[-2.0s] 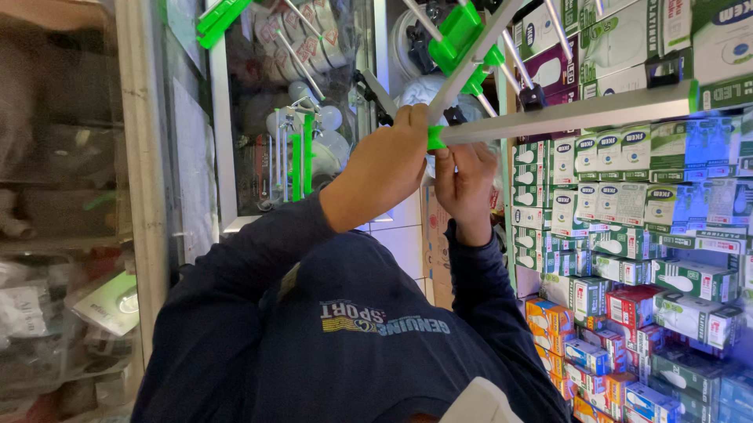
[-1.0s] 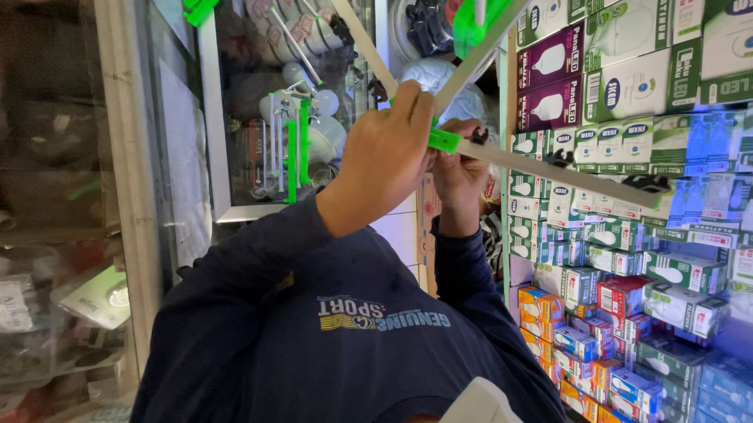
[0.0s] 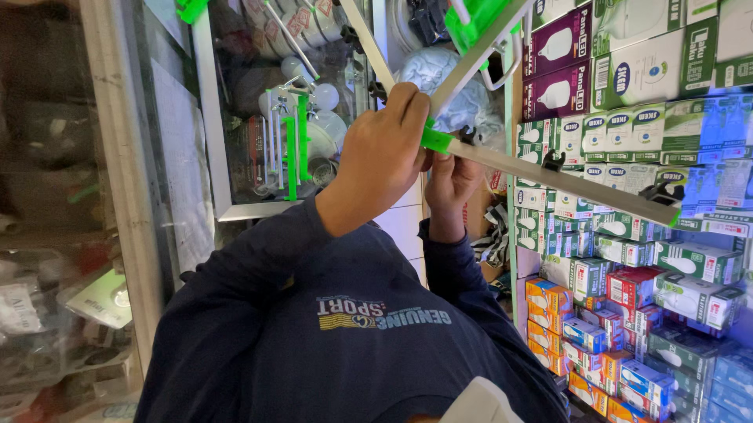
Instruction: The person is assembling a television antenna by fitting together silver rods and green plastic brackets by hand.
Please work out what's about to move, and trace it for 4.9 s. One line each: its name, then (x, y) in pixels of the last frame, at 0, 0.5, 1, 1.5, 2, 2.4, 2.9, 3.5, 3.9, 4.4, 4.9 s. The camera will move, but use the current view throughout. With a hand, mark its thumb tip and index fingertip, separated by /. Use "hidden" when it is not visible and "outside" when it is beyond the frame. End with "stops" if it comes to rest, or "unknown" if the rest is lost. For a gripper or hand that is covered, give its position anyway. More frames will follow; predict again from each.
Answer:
silver TV antenna with green brackets: (438, 136) (432, 136) (427, 130) (422, 127) (421, 122) (414, 128) (406, 125) (405, 132) (405, 133) (383, 116) (387, 134)
left hand: (428, 144)/(424, 105) (422, 144)/(419, 107) (413, 138)/(414, 100) (399, 137)/(401, 92) (396, 130)/(398, 88) (396, 144)/(397, 97) (391, 143)/(392, 95) (391, 152)/(391, 109) (394, 154)/(390, 124) (364, 133)/(364, 94) (371, 149)/(369, 101)
right hand: (443, 149)/(436, 143) (442, 155)/(442, 135) (434, 142)/(423, 139) (427, 135)/(416, 147) (427, 132)/(409, 139) (416, 143)/(409, 135) (416, 139)/(422, 116) (407, 142)/(411, 118) (404, 141)/(404, 118) (400, 122)/(383, 103) (391, 94)/(378, 87)

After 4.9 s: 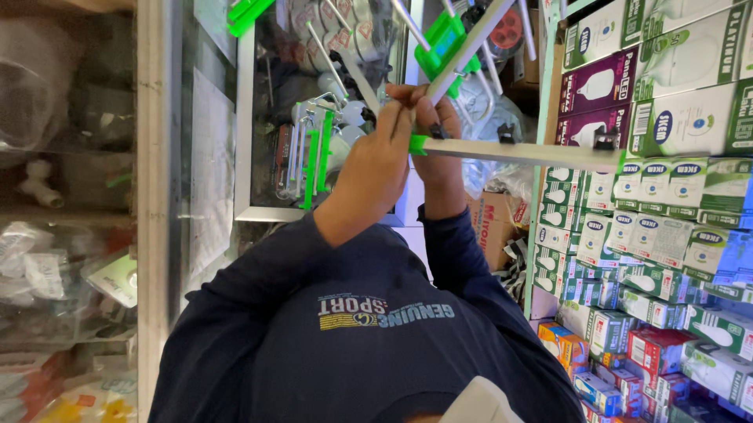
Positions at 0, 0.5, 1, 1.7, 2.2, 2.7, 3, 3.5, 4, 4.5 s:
silver TV antenna with green brackets: (419, 142) (427, 138) (420, 131) (418, 127) (415, 128) (417, 133) (412, 130) (415, 135) (410, 133) (402, 132)
left hand: (402, 155)/(405, 109) (403, 139)/(431, 163) (429, 139)/(425, 153) (423, 136)/(419, 140) (418, 135)/(417, 141) (415, 136)/(418, 159) (411, 133)/(420, 153) (410, 135)/(417, 167) (403, 129)/(416, 162) (395, 129)/(407, 160)
right hand: (426, 105)/(415, 99) (456, 101)/(439, 96) (412, 112)/(416, 95) (432, 137)/(442, 134) (435, 143)/(440, 139) (443, 142)/(442, 147) (436, 143)/(432, 144) (436, 153)/(440, 155) (438, 153)/(433, 145) (430, 152)/(425, 144)

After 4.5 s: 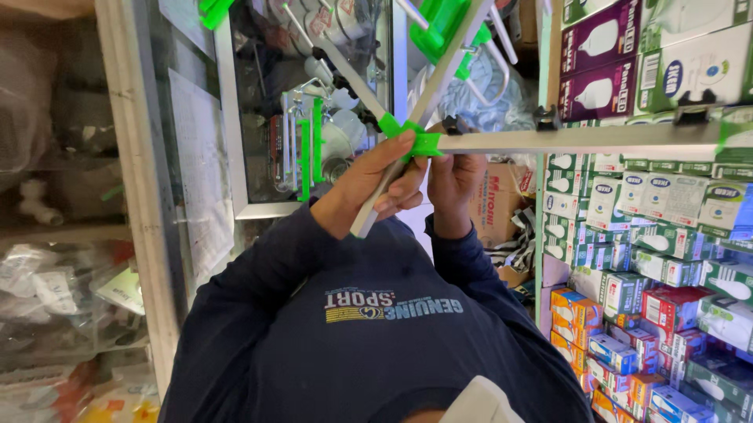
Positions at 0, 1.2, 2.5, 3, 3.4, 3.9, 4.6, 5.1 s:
silver TV antenna with green brackets: (412, 134) (400, 132) (357, 157) (357, 155) (344, 152) (332, 141) (326, 125) (329, 124)
left hand: (404, 134)/(420, 166) (380, 150)/(392, 161) (362, 175)/(340, 148) (358, 174)/(342, 155) (344, 169)/(326, 142) (329, 158)/(309, 126) (325, 138)/(326, 131) (332, 138)/(330, 133)
right hand: (442, 151)/(436, 142) (412, 102)/(403, 87) (357, 134)/(354, 126) (386, 171)/(380, 127) (504, 129)/(479, 82) (524, 36)/(514, 33) (399, 128)/(396, 114) (388, 129)/(392, 121)

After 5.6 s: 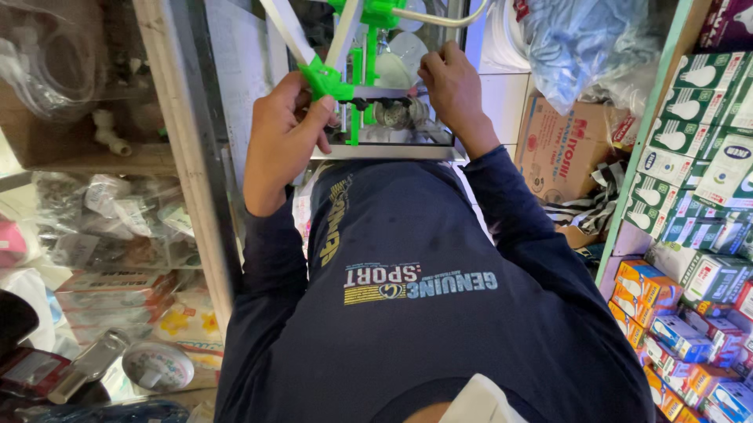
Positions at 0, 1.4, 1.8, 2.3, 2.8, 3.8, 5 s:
left hand: (329, 97)/(329, 90) (331, 101)/(324, 93) (333, 101)/(326, 95) (333, 103)/(325, 98) (330, 104)/(323, 96) (329, 96)/(322, 92) (319, 86)/(317, 79)
right hand: (421, 71)/(426, 67) (359, 102)/(358, 94) (350, 104)/(351, 96) (346, 98)/(351, 91) (342, 96)/(353, 92) (438, 83)/(444, 81) (398, 122)/(404, 116)

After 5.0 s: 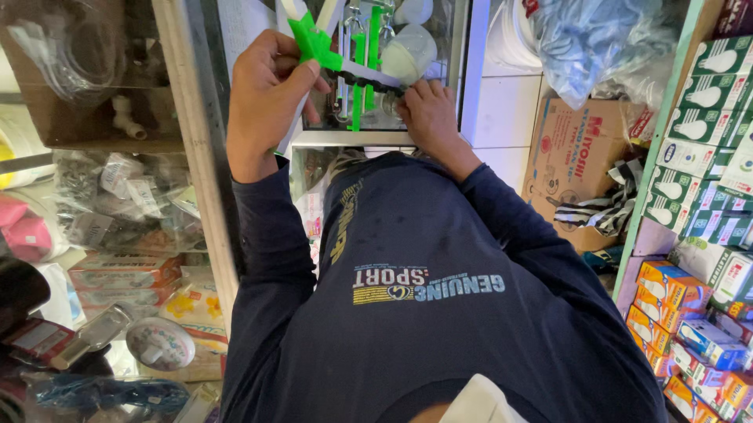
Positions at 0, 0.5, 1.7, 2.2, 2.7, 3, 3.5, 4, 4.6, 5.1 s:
silver TV antenna with green brackets: (315, 45) (309, 46) (307, 50) (314, 51) (335, 54) (342, 56) (352, 57) (344, 60) (333, 62) (344, 61)
left hand: (312, 63)/(310, 56) (308, 64)/(304, 57) (299, 66)/(300, 61) (308, 66)/(308, 59) (330, 70)/(329, 66) (338, 76)/(342, 61) (352, 69)/(362, 53) (345, 86)/(345, 45) (332, 89)/(346, 59) (349, 94)/(352, 53)
right hand: (399, 109)/(406, 102) (447, 80)/(447, 66) (344, 57)/(349, 51) (348, 63)/(352, 49) (363, 64)/(368, 55) (368, 65)/(375, 58) (378, 66)/(385, 60) (375, 66)/(382, 57) (357, 64)/(360, 55) (353, 74)/(363, 67)

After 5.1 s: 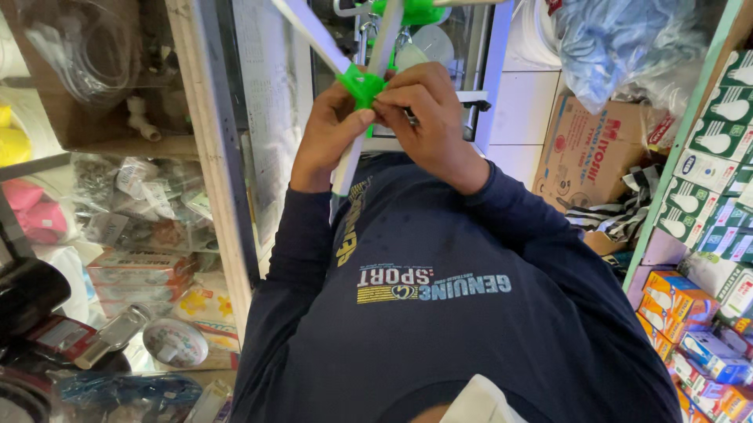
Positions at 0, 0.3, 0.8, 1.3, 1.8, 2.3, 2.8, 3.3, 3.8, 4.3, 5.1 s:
silver TV antenna with green brackets: (366, 86) (386, 84) (404, 81) (420, 77) (442, 81) (455, 85) (524, 87) (553, 92) (545, 90) (539, 93) (514, 92)
left hand: (369, 116)/(373, 75) (392, 115)/(396, 84) (391, 134)/(387, 86) (394, 164)/(378, 95) (411, 160)/(398, 96) (442, 146)/(441, 35) (516, 148)/(505, 28) (543, 149)/(533, 34) (541, 148)/(532, 36) (536, 147)/(527, 38) (506, 151)/(501, 36)
right hand: (374, 100)/(386, 95) (399, 97)/(410, 93) (419, 89)/(428, 89) (448, 87)/(454, 90) (476, 94)/(476, 77) (486, 95)/(488, 75) (553, 108)/(550, 80) (579, 108)/(574, 84) (568, 105)/(566, 82) (558, 115)/(558, 107) (538, 107)/(540, 99)

